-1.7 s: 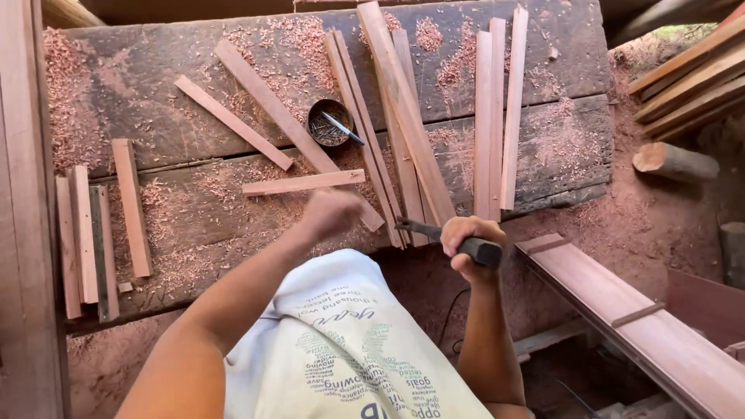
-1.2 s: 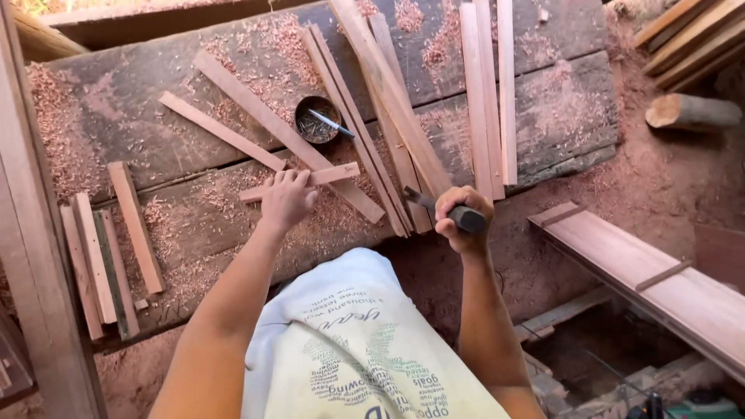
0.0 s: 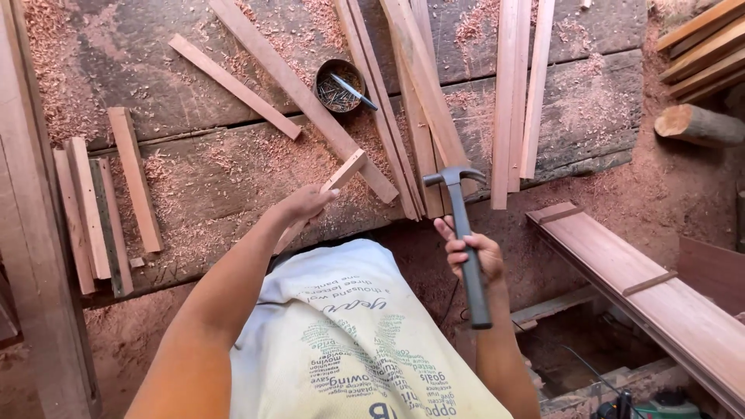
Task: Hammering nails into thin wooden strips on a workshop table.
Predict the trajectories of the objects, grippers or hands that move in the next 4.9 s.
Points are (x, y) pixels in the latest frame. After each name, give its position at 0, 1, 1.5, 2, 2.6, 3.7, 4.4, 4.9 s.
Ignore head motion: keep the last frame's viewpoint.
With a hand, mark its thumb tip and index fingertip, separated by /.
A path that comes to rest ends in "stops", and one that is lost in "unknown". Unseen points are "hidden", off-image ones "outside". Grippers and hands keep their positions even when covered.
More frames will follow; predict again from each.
claw hammer with dark handle: (464, 236) (410, 224) (392, 210) (395, 197) (461, 172) (375, 140) (360, 110) (362, 128)
short thin wooden strip with nails: (318, 200) (325, 194) (324, 198) (322, 192) (304, 185) stops
left hand: (334, 196)/(329, 204) (329, 199)/(325, 202) (329, 202)/(325, 204) (328, 198)/(322, 202) (313, 185)/(311, 176) (307, 188)/(310, 175) (305, 192)/(307, 184) (307, 192)/(308, 183)
right hand: (472, 234)/(450, 215) (395, 230)/(400, 223) (392, 215)/(397, 213) (393, 212)/(397, 212) (472, 197)/(468, 162) (447, 80)/(414, 81) outside/(425, 27) (456, 65)/(431, 79)

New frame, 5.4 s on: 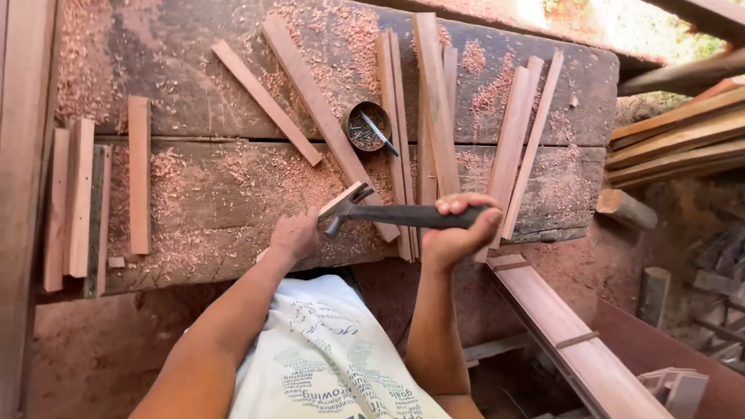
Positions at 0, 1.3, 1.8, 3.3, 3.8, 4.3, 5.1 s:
claw hammer with dark handle: (407, 215) (411, 267) (405, 246) outside (406, 321) (427, 312) (387, 339)
short thin wooden strip with nails: (312, 220) (318, 221) (314, 217) (337, 241) (335, 240) (346, 230) (363, 224)
left hand: (315, 228)/(314, 219) (307, 234)/(309, 222) (303, 236)/(303, 223) (330, 319)/(335, 319) (385, 186)/(375, 170) (340, 233)/(338, 223) (361, 216)/(354, 232)
right hand: (503, 215)/(475, 209) (473, 298)/(465, 293) (461, 253)/(453, 254) outside (432, 327)/(425, 337) (481, 337)/(474, 337) (410, 398)/(399, 348)

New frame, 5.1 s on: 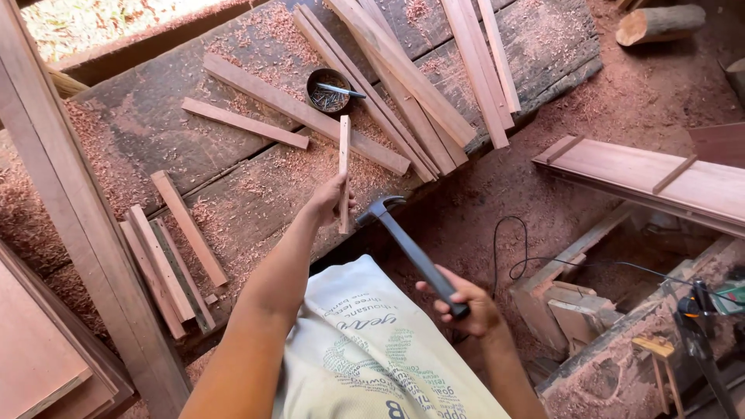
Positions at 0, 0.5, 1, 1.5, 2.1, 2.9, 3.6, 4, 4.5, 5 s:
claw hammer with dark handle: (417, 256) (396, 259) (393, 206) (395, 188) (392, 199) (406, 237) (413, 208) (408, 193) (349, 146) (346, 136)
short thin wooden strip with nails: (345, 175) (343, 180) (341, 178) (339, 181) (337, 183) (332, 189) (336, 186) (340, 190) (340, 182) (342, 179)
left hand: (347, 173)/(350, 189) (344, 192)/(340, 191) (349, 203)/(343, 190) (345, 198)/(342, 191) (342, 201)/(339, 192) (342, 201)/(341, 197) (345, 204)/(336, 192) (349, 208)/(334, 191) (346, 207)/(339, 193) (352, 210)/(341, 191)
right hand: (460, 292)/(436, 260) (387, 267)/(389, 266) (386, 206)/(390, 207) (390, 198)/(394, 199) (386, 209)/(393, 209) (404, 250)/(404, 234) (420, 207)/(426, 196) (434, 172)/(446, 163) (361, 81)/(363, 82) (361, 71)/(366, 75)

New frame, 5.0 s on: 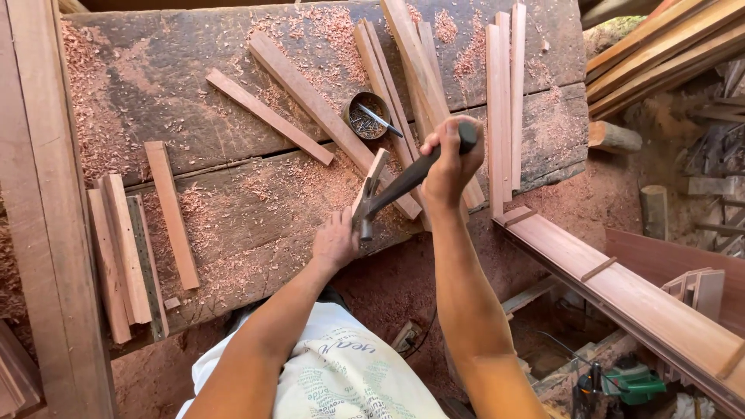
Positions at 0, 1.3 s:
claw hammer with dark handle: (407, 178) (398, 154)
left hand: (355, 232)/(347, 209) (361, 114)/(355, 91)
right hand: (447, 121)/(448, 125) (403, 117)/(394, 114)

